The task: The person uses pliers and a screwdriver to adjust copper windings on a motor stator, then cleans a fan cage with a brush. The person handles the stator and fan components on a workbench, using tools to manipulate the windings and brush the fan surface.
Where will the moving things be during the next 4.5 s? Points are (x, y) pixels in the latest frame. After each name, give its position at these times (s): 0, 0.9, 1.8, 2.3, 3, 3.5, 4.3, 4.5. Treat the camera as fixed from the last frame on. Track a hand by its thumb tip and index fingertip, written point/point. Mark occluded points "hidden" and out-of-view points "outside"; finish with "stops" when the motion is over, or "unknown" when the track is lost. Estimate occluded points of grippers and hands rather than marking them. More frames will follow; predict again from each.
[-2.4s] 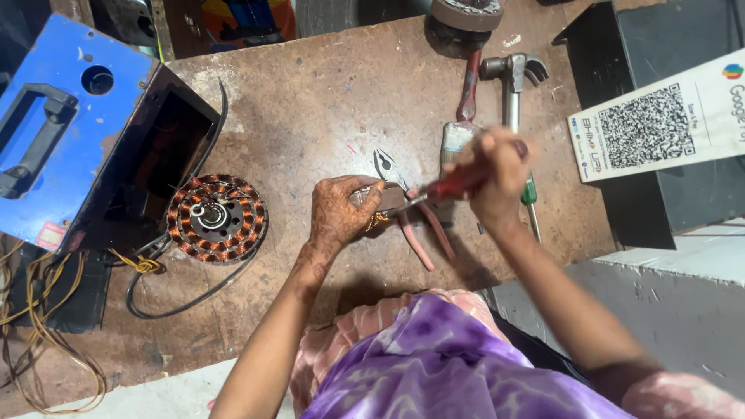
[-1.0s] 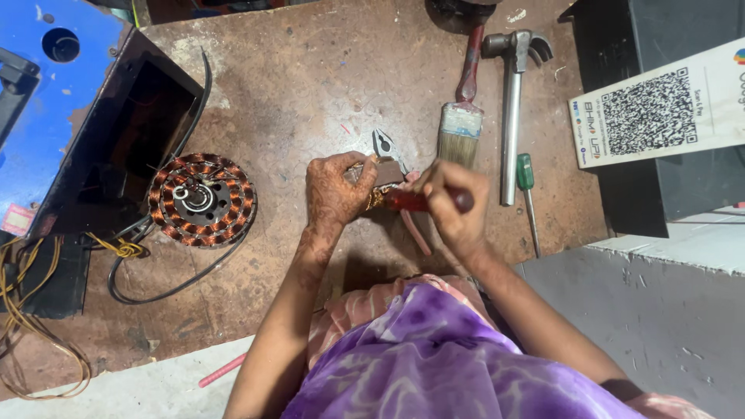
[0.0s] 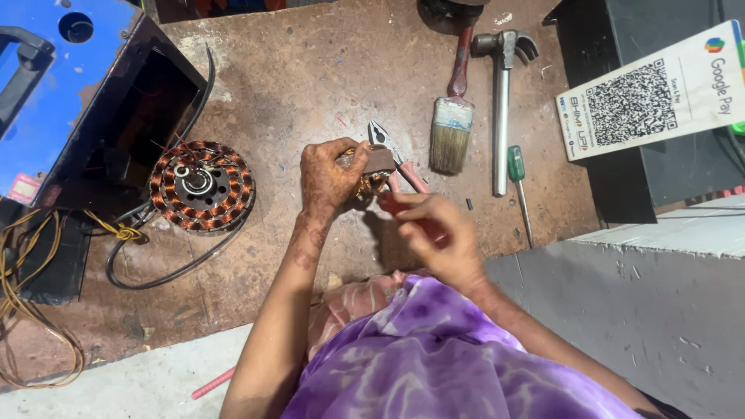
small brown stator with copper windings: (372, 169) (354, 167) (356, 177) (354, 184) (358, 159) (359, 176) stops
red-handled screwdriver: (402, 207) (436, 186) (394, 149) (389, 166) (387, 185) (410, 155) (396, 181) (399, 199)
left hand: (368, 143)/(363, 144) (342, 135)/(338, 142) (359, 140)/(355, 147) (349, 138)/(347, 148) (338, 126)/(337, 135) (350, 144)/(346, 155) (347, 140)/(343, 144) (346, 138)/(341, 145)
right hand: (410, 222)/(410, 212) (470, 185)/(464, 184) (420, 117)/(413, 123) (409, 139)/(410, 149) (401, 205)/(408, 212) (433, 113)/(433, 122) (394, 169)/(406, 183) (388, 203)/(402, 215)

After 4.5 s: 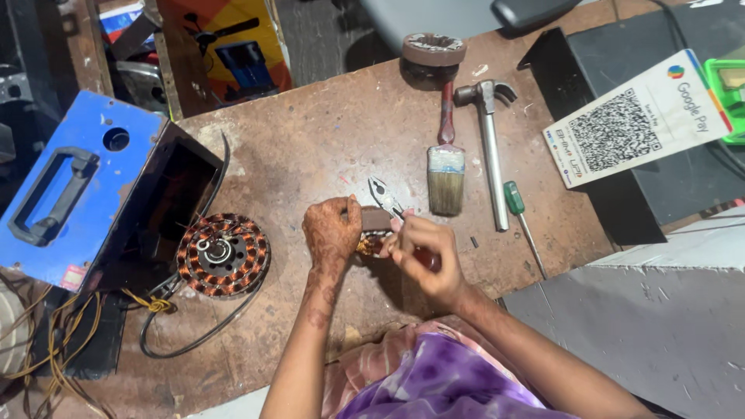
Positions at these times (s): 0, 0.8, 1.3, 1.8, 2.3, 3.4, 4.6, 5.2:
small brown stator with copper windings: (371, 226) (354, 216) (359, 239) (368, 233) (340, 232) (363, 226) (372, 230) (368, 232)
red-handled screwdriver: (407, 250) (451, 236) (449, 242) (448, 237) (438, 250) (459, 221) (424, 214) (405, 186)
left hand: (354, 195)/(350, 201) (331, 180)/(336, 195) (334, 210)/(344, 223) (388, 244)/(373, 216) (335, 219)/(328, 213) (350, 208)/(358, 201) (363, 206)/(358, 211) (361, 206)/(353, 214)
right hand: (397, 255)/(412, 265) (495, 191)/(498, 210) (444, 184)/(453, 202) (459, 190)/(456, 209) (438, 241)/(448, 236) (481, 209)/(487, 207) (435, 196)/(442, 200) (398, 162)/(403, 161)

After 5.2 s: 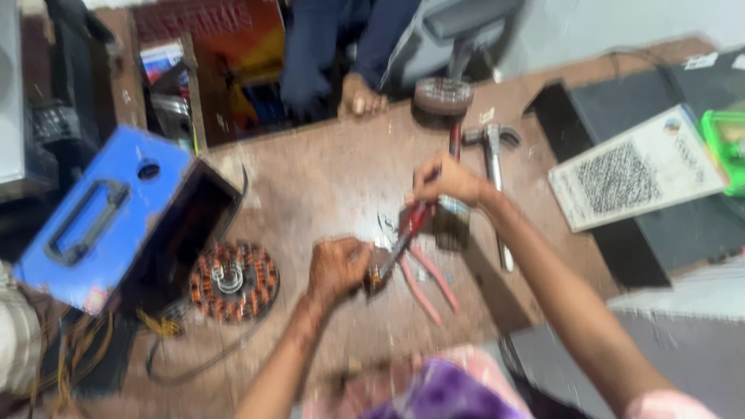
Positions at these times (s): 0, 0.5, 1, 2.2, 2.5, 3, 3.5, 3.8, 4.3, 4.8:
small brown stator with copper windings: (376, 267) (370, 263) (369, 264) (354, 272) (352, 272) (347, 269) (354, 278) (346, 271) (350, 266) (351, 264)
red-handled screwdriver: (413, 223) (402, 287) (399, 312) (427, 300) (417, 305) (411, 303) (441, 272) (414, 295) (421, 273) (432, 254)
left hand: (370, 242)/(362, 249) (351, 236)/(356, 240) (349, 240)/(357, 245) (341, 233)/(341, 226) (339, 236)/(336, 240) (331, 234)/(329, 238) (347, 239)/(343, 246) (335, 232)/(332, 239) (341, 231)/(337, 237) (347, 225)/(342, 229)
right hand: (407, 200)/(413, 200) (403, 289)/(415, 288) (405, 335)/(413, 312) (444, 328)/(451, 320) (430, 340)/(441, 332) (420, 333)/(436, 334) (463, 268)/(473, 275) (428, 327)/(444, 326) (442, 283)/(458, 296) (455, 244)/(470, 252)

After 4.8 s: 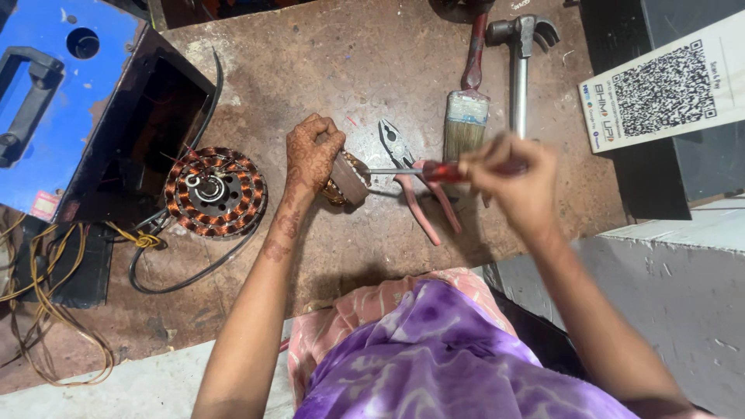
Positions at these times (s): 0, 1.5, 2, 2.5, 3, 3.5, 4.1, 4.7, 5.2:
small brown stator with copper windings: (347, 180) (348, 179) (343, 179) (353, 178) (349, 176) (356, 184) (352, 179) (351, 171) (346, 165)
red-handled screwdriver: (440, 172) (395, 227) (407, 207) (392, 227) (392, 197) (438, 163) (430, 168) (391, 213) (383, 203)
left hand: (344, 136)/(338, 140) (330, 137)/(329, 147) (328, 137)/(327, 146) (334, 136)/(333, 147) (334, 132)/(334, 141) (352, 142)/(347, 145) (342, 138)/(339, 143) (329, 132)/(330, 143) (333, 121)/(336, 127)
right hand: (467, 163)/(484, 172) (394, 257)/(410, 271) (426, 236)/(439, 256) (377, 283)/(385, 280) (397, 240)/(408, 246) (468, 177)/(494, 159) (453, 176)/(474, 177) (385, 274)/(398, 274) (394, 258)/(394, 260)

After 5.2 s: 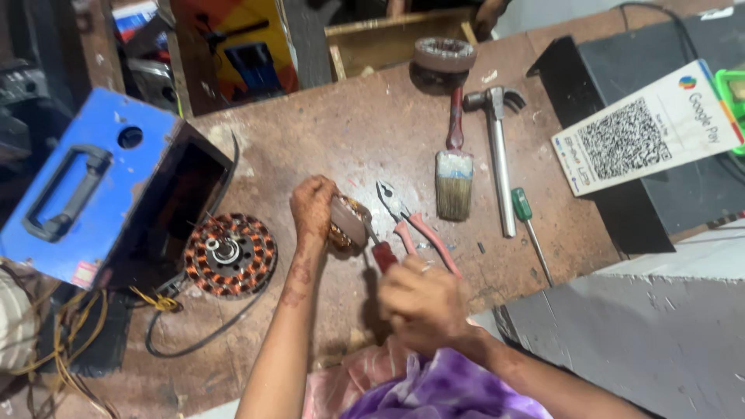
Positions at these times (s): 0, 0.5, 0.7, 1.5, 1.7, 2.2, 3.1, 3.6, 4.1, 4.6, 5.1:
small brown stator with copper windings: (348, 222) (349, 222) (350, 227) (351, 226) (352, 226) (351, 229) (358, 235) (352, 223) (352, 219) (348, 227) (357, 228)
red-handled screwdriver: (383, 255) (424, 242) (415, 238) (370, 269) (370, 263) (374, 259) (398, 197) (475, 209) (480, 194) (466, 197) (466, 197)
pink-handled pliers: (409, 226) (409, 226) (409, 226) (409, 226) (409, 226) (409, 226) (409, 226) (409, 226) (409, 226) (409, 224) (425, 237)
left hand: (334, 184)/(338, 189) (338, 175)/(329, 177) (346, 183)/(337, 180) (344, 193)/(341, 175) (344, 193)/(342, 178) (345, 195)/(344, 181) (351, 200)/(346, 185) (381, 214)/(348, 182) (376, 225)/(347, 206) (363, 194)/(314, 181) (361, 212)/(314, 185)
right hand: (397, 307)/(397, 309) (433, 258)/(461, 257) (421, 260)/(449, 266) (362, 297)/(358, 275) (349, 298)/(354, 260) (345, 297)/(358, 256) (424, 168)/(415, 179) (517, 186)/(509, 192) (515, 185)/(509, 189) (413, 276)/(427, 243) (451, 293)/(436, 280)

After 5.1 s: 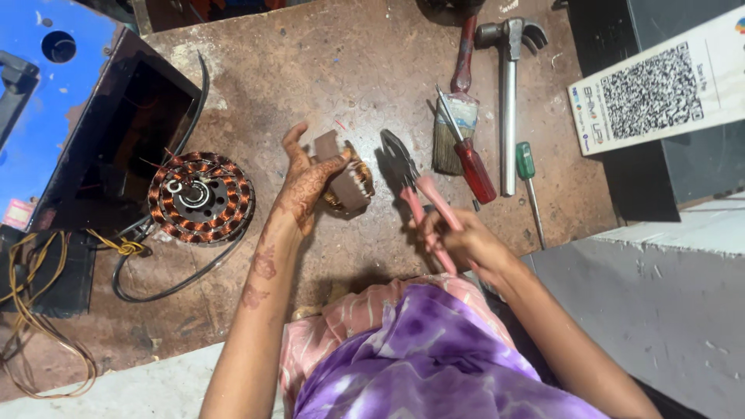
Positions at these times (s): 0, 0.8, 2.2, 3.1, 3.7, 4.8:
small brown stator with copper windings: (345, 177) (358, 165) (351, 155) (372, 156) (393, 153) (380, 161)
pink-handled pliers: (417, 192) (411, 203) (428, 219) (430, 213) (450, 205) (442, 220)
left hand: (349, 159)/(298, 125) (358, 152)/(312, 118) (351, 135)/(329, 111) (383, 135)/(361, 101) (398, 133)/(379, 105) (417, 124)/(404, 114)
right hand: (439, 250)/(425, 236) (439, 277)/(412, 199) (463, 291)/(418, 245) (476, 283)/(437, 243) (493, 269)/(450, 213) (486, 284)/(477, 260)

